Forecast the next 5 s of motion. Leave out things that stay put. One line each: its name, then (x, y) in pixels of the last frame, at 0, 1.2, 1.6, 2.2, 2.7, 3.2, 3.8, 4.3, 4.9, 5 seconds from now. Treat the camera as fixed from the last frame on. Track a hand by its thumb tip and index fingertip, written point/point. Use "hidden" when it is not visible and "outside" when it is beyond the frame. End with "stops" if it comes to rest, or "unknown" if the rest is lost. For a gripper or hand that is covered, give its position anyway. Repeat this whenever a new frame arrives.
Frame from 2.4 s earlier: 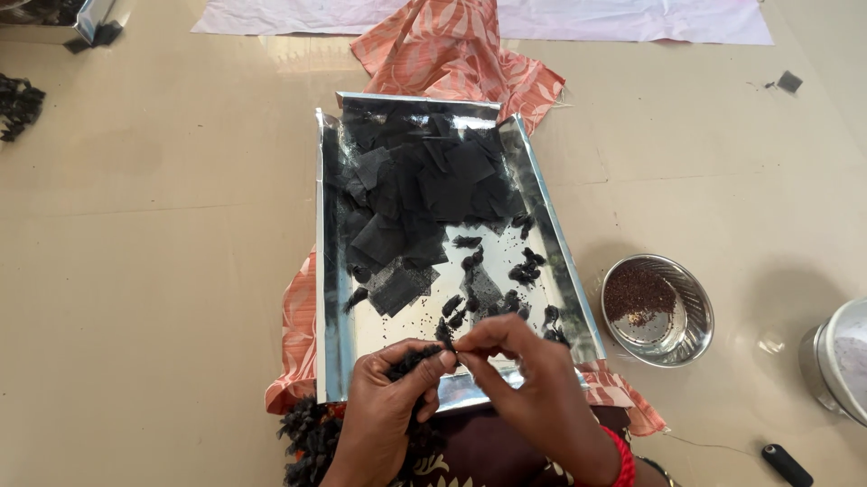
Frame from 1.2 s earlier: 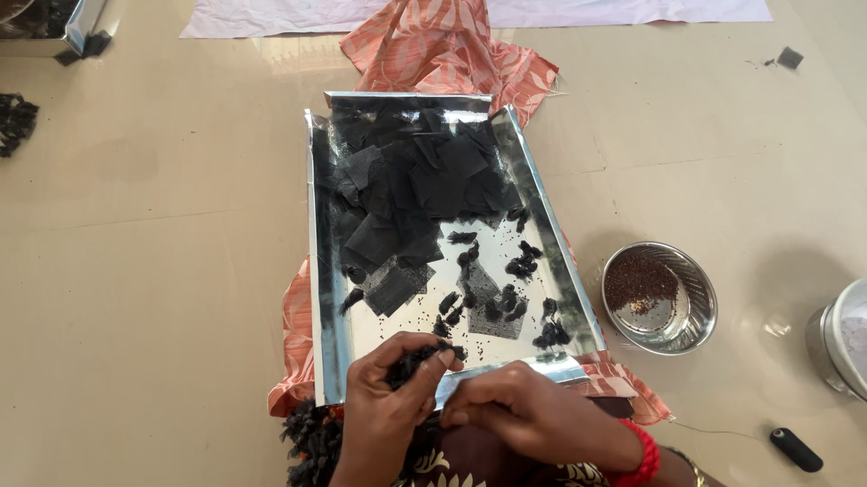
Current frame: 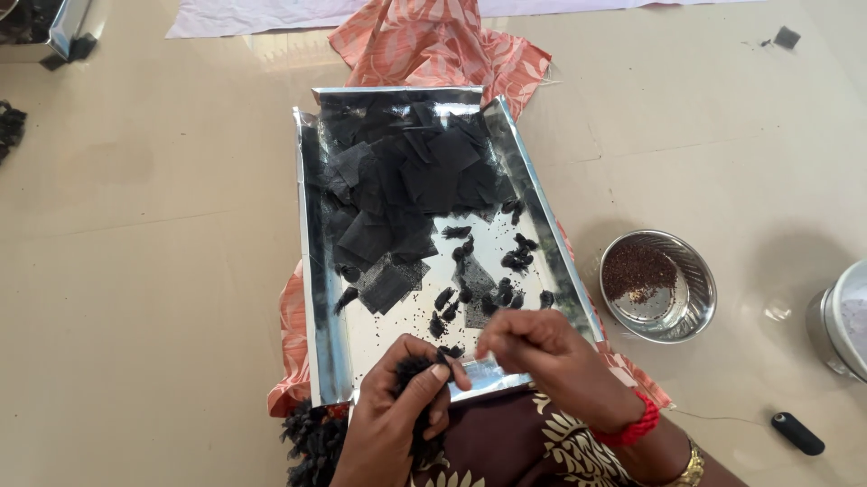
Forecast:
black fabric garland: (413, 375) (433, 406) (412, 392) (421, 385) (402, 409) (455, 443) (418, 366) (417, 363) (404, 357) (403, 360)
small black fabric bundle: hidden (452, 352) (452, 352) (452, 352) (452, 352) (446, 349) (451, 363) (451, 345) (437, 333) (436, 331)
left hand: (438, 366)/(438, 366) (472, 407)/(478, 402) (445, 387)/(443, 382) (453, 386)/(459, 378) (441, 414)/(443, 411) (486, 452)/(482, 450) (455, 355)/(462, 352) (455, 355)/(458, 361) (440, 346)/(440, 345) (440, 345)/(444, 344)
right hand: (499, 350)/(494, 359) (601, 332)/(562, 304) (539, 375)/(507, 343) (514, 403)/(465, 388) (657, 376)/(647, 371) (453, 357)/(450, 347) (481, 366)/(460, 356) (471, 352)/(478, 318) (464, 357)/(466, 320) (463, 356)/(468, 319)

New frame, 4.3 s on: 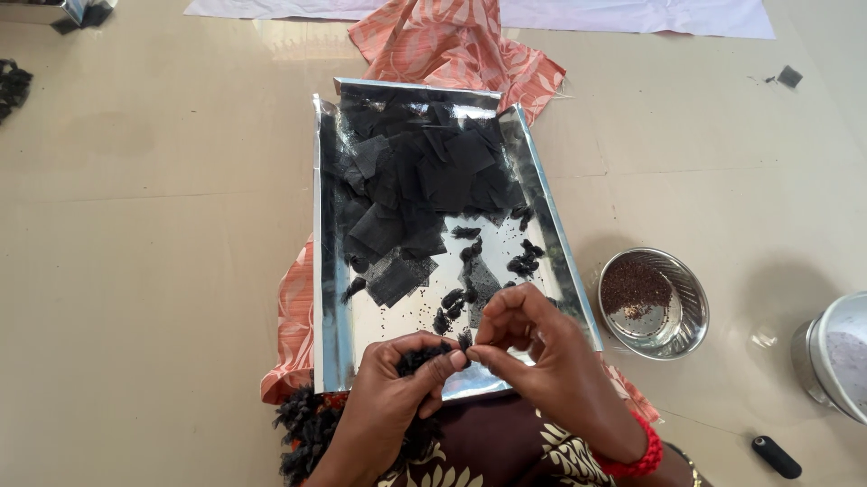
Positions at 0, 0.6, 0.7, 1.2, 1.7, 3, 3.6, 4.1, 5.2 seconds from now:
black fabric garland: (420, 360) (408, 353) (407, 356) (401, 358) (410, 357) (401, 347) (394, 340) (394, 350) (416, 361)
small black fabric bundle: (465, 344) (450, 331) (449, 329) (445, 349) (459, 344) hidden hidden hidden hidden
left hand: (460, 355)/(461, 361) (446, 345)/(444, 344) (445, 344)/(448, 343) (440, 356)/(433, 354) (449, 356)/(448, 348) (435, 341)/(434, 341) (426, 332)/(426, 332) (430, 345)/(427, 348) (447, 357)/(451, 353)
right hand: (476, 353)/(486, 319) (469, 358)/(473, 320) (468, 357)/(475, 320) (464, 374)/(450, 324) (481, 407)/(457, 403) (467, 396)/(463, 398) (457, 405)/(452, 414) (506, 322)/(501, 343) (469, 377)/(459, 371)

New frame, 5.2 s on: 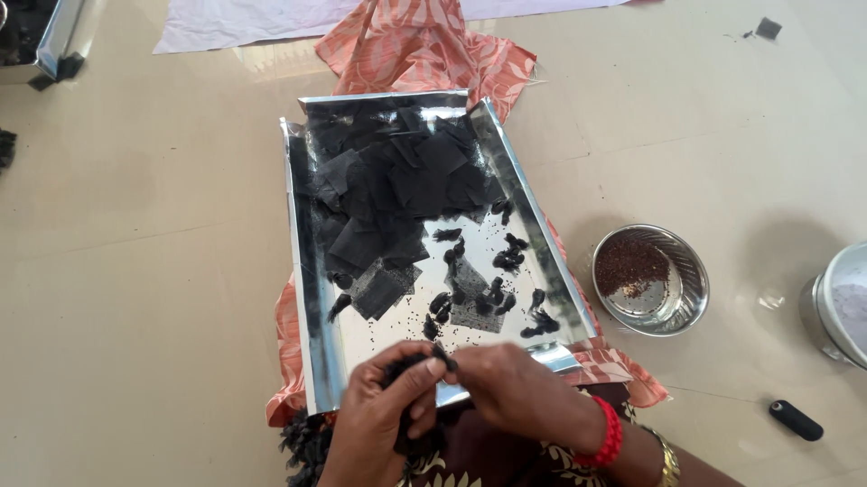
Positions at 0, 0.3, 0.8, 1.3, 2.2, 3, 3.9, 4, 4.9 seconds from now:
black fabric garland: (404, 371) (409, 370) (396, 365) (359, 386) hidden (410, 399) (380, 401) (387, 409) (440, 411)
black mesh fabric square: (477, 310) (477, 310) (477, 310) (477, 310) (477, 310) (477, 310) (477, 310) (477, 310) (448, 338)
left hand: (434, 364)/(439, 359) (431, 364)/(435, 356) (422, 354)/(423, 350) (392, 386)/(392, 374) unknown
right hand: (462, 380)/(452, 376) (469, 332)/(459, 335) (460, 361)/(416, 320) (563, 328)/(554, 334) (480, 386)/(467, 376) (472, 359)/(447, 326) (639, 367)/(630, 374) (645, 368)/(637, 370) (467, 335)/(459, 329)

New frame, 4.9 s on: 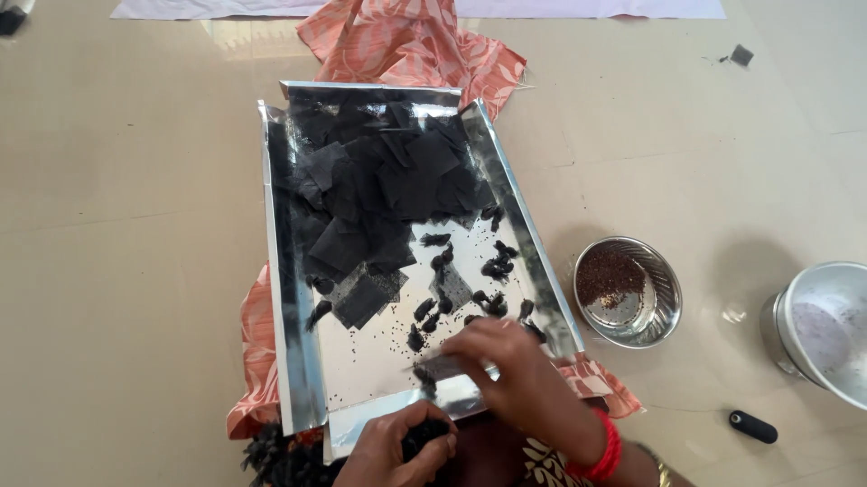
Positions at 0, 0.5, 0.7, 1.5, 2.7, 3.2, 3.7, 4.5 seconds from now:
black fabric garland: (423, 436) (430, 440) (425, 441) (420, 445) (397, 385) (388, 381) (372, 377) (392, 379)
small black fabric bundle: hidden hidden (476, 282) (470, 294) (434, 376) (430, 362) (405, 356) (442, 374)
black mesh fabric square: (442, 365) (354, 358) stops
left hand: (448, 439)/(445, 437) (453, 444)/(456, 431) (452, 443)/(454, 432) (448, 447)/(449, 441) (433, 373)/(439, 375) (427, 372)/(434, 369) (412, 370)/(409, 368) (423, 377)/(424, 369)
right hand: (456, 358)/(448, 351) (454, 338)/(437, 310) (461, 350)/(440, 310) (477, 303)/(474, 298) (449, 384)/(439, 375) (447, 372)/(462, 331) (433, 386)/(432, 349) (439, 408)/(424, 402)

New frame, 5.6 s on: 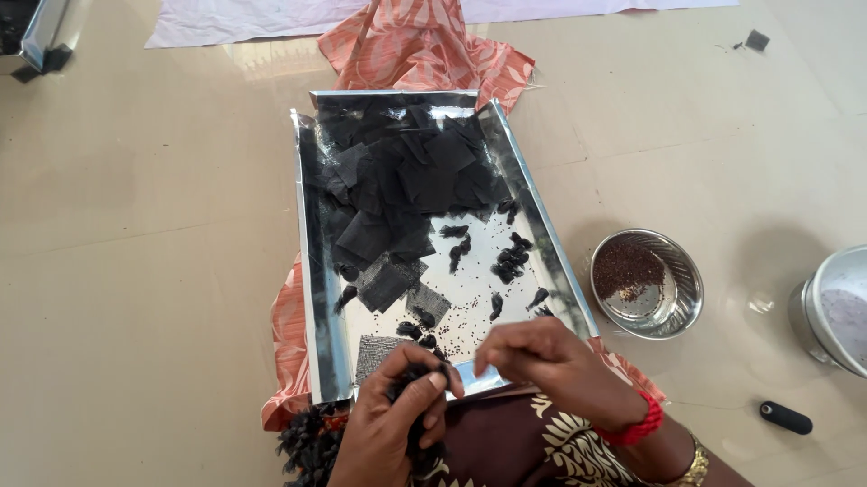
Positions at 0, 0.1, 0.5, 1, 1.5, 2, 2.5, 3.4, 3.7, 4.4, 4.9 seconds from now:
black fabric garland: (412, 381) (412, 381) (394, 369) (388, 376) (413, 382) (405, 373) (421, 395) (429, 380) (408, 374) (396, 368) (390, 397)
left hand: (439, 378)/(437, 373) (443, 374)/(442, 370) (428, 360)/(431, 359) (418, 363)/(427, 359) (451, 374)/(444, 367) (440, 365)/(444, 360) (448, 383)/(452, 375) (454, 377)/(461, 359) (442, 364)/(446, 352) (425, 361)/(426, 354) (420, 391)/(424, 388)
right hand: (497, 362)/(485, 369) (493, 381)/(485, 395) (466, 383)/(425, 344) (613, 312)/(593, 309) (484, 410)/(458, 389) (473, 378)/(433, 336) (556, 365)/(533, 358) (572, 363)/(537, 342) (595, 353)/(565, 330) (644, 403)/(653, 418) (726, 423)/(714, 436)

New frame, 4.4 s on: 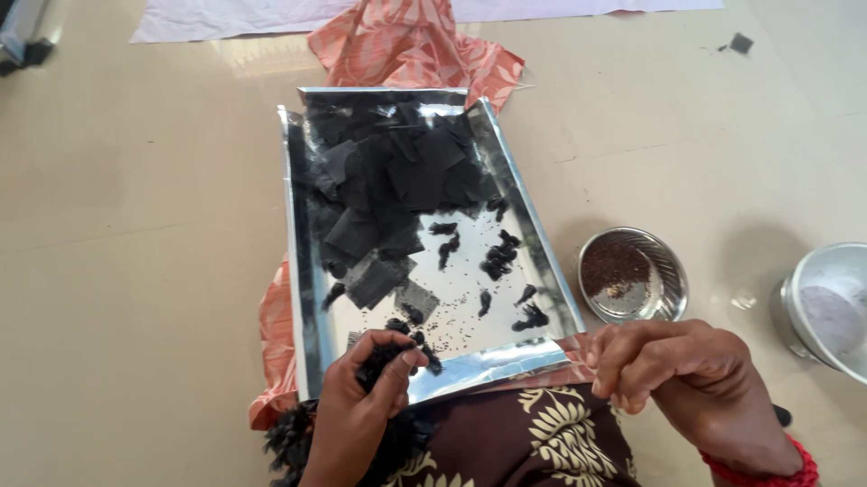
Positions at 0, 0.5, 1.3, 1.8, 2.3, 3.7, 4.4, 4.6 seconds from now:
black fabric garland: (379, 363) (374, 392) (411, 379) (415, 381) (409, 383) (410, 375) stops
left hand: (408, 355)/(410, 348) (404, 386)/(408, 382) (453, 374)/(440, 370) (442, 374)/(454, 365) (436, 374)/(435, 369) (427, 370)/(436, 365) (434, 365)/(438, 364) (434, 367)/(438, 365)
right hand: (625, 394)/(633, 408) (704, 411)/(692, 424) (485, 397)/(471, 397) (475, 351)/(448, 317) (457, 377)/(426, 338) (467, 395)/(423, 383) (658, 351)/(650, 348) (639, 324)/(621, 300)

